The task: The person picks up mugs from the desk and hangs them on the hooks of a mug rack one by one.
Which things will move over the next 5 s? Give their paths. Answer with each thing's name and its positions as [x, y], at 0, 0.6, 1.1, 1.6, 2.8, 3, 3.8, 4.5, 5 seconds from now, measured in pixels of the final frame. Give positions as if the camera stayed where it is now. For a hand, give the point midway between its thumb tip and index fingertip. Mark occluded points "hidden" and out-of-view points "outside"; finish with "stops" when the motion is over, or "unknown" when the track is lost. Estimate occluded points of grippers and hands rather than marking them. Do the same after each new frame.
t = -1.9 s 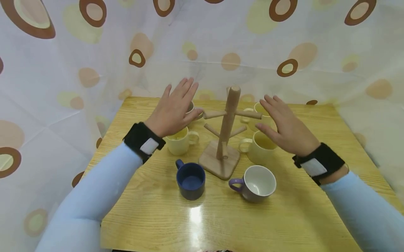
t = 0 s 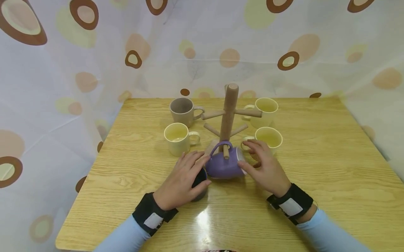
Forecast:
dark blue mug: [199, 184] [199, 184] [199, 184] [199, 184] [190, 185] [187, 192] [170, 181] [192, 147] [203, 142]
cream mug: [268, 141] [259, 144] [255, 142] [250, 135] [242, 144] stops
left hand: [215, 167] [214, 168] [213, 168] [213, 168] [205, 182] [199, 192] [183, 174] [199, 145] [209, 142]
right hand: [244, 151] [255, 142] [258, 136] [255, 134] [244, 144] stops

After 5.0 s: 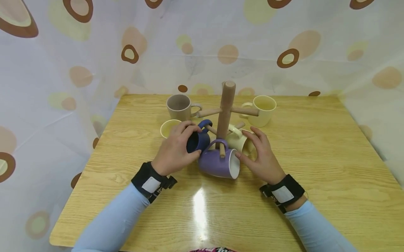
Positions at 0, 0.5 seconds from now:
right hand: [243, 143] [261, 117]

